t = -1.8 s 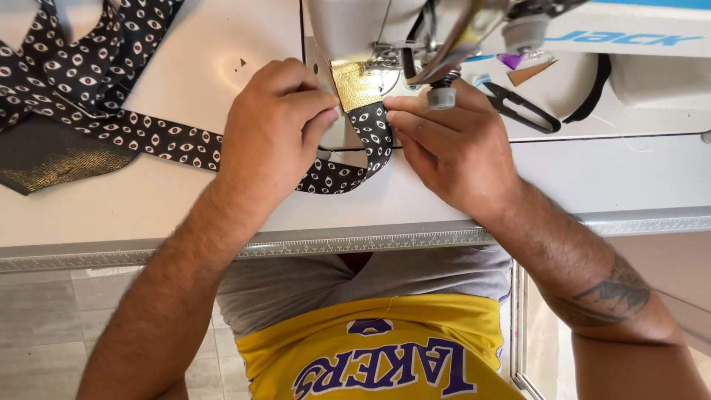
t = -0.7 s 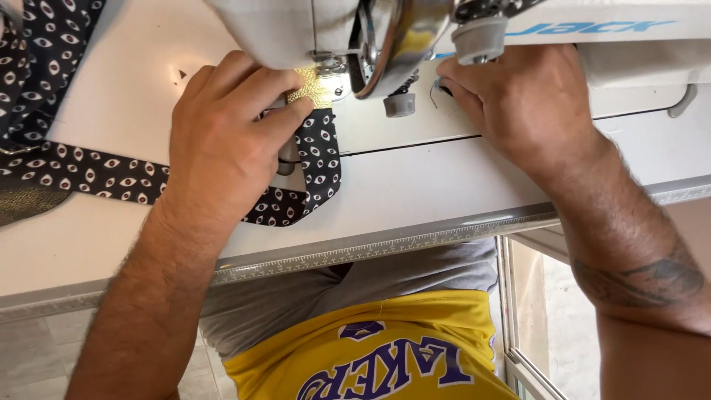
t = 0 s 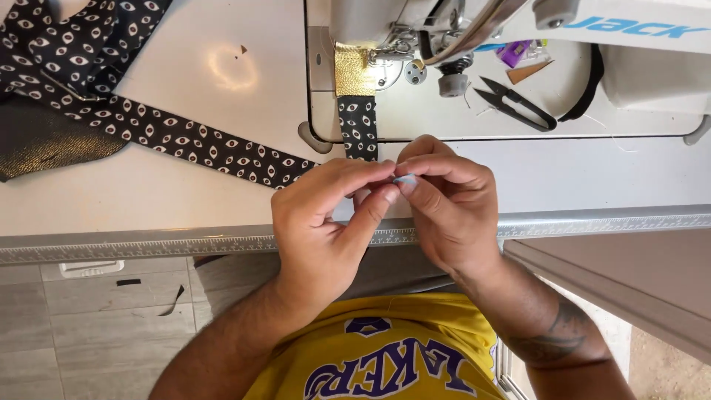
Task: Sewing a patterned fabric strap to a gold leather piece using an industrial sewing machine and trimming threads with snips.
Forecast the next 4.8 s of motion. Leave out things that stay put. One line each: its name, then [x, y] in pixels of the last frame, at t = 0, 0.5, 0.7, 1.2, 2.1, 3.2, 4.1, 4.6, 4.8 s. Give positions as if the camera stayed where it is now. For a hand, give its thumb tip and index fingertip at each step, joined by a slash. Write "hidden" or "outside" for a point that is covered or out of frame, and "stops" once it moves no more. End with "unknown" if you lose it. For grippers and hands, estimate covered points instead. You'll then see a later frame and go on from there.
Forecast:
black eye-patterned fabric strap: [200, 144] [200, 144] [200, 144] [200, 144] [200, 144] [181, 141] stops
gold leather piece: [354, 72] [354, 72] [354, 72] [354, 72] [354, 72] [375, 81] [366, 63] [367, 70] [368, 71]
small light blue label: [404, 181] [392, 202] [394, 202] [399, 196] [398, 185] [385, 83] [371, 82] [376, 82] [378, 82]
left hand: [395, 186]/[391, 167] [383, 188]/[382, 190] [382, 187]/[381, 195] [384, 192]/[386, 198] [389, 177]/[384, 192] [368, 84]/[341, 99] [357, 78]/[341, 101] [355, 82]/[340, 105] [366, 89]/[356, 103]
right hand: [403, 185]/[403, 170] [402, 206]/[394, 187] [400, 209]/[395, 189] [405, 198]/[407, 193] [400, 183]/[400, 182] [402, 81]/[445, 92] [397, 78]/[403, 87] [387, 76]/[418, 96] [392, 78]/[416, 101]

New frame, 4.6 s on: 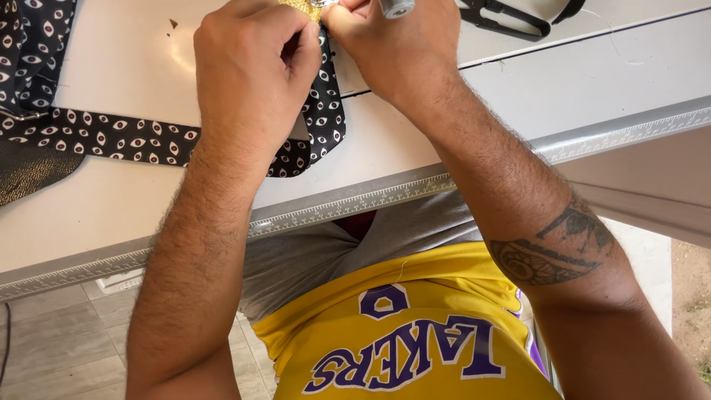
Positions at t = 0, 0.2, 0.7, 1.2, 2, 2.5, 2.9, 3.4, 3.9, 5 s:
left hand: [297, 27]/[285, 59] [311, 33]/[303, 53] [315, 30]/[286, 64] [323, 51]/[302, 41] [311, 22]/[322, 14] [304, 26]/[313, 22] [306, 16]/[317, 19] [299, 22]/[317, 22] [302, 57]/[314, 19] [310, 42]/[321, 23]
right hand: [338, 14]/[375, 29] [344, 15]/[375, 35] [352, 22]/[382, 38] [355, 45]/[340, 33] [359, 47]/[336, 31] [365, 37]/[355, 32] [365, 58]/[340, 45] [365, 54]/[340, 44] [356, 60]/[338, 50] [364, 75]/[342, 56]

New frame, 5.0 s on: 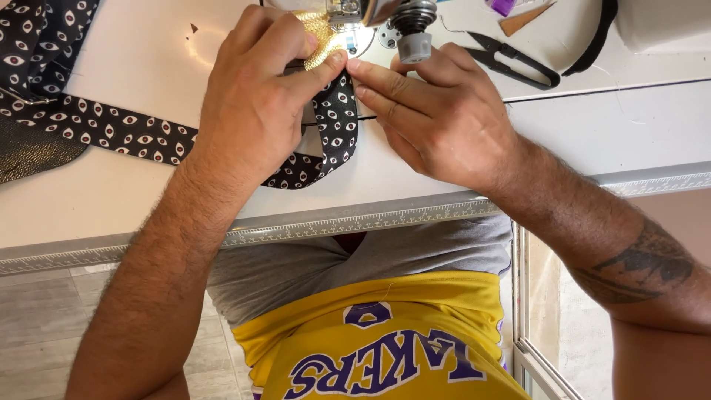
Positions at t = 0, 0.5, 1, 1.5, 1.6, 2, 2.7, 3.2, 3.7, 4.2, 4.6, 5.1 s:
left hand: [326, 65]/[339, 50] [324, 108]/[326, 60] [325, 107]/[325, 64] [330, 108]/[324, 62] [334, 115]/[325, 61] [329, 112]/[326, 63] [330, 109]/[326, 57] [328, 103]/[325, 51] [323, 93]/[323, 46] [320, 78]/[321, 39] stops
right hand: [374, 106]/[355, 85] [372, 99]/[355, 79] [370, 107]/[350, 81] [369, 113]/[350, 82] [370, 113]/[350, 82] [367, 118]/[352, 85] [363, 117]/[351, 77] [364, 114]/[351, 72] [366, 110]/[349, 64] [365, 121]/[354, 85] [360, 121]/[351, 72] [359, 121]/[349, 65]

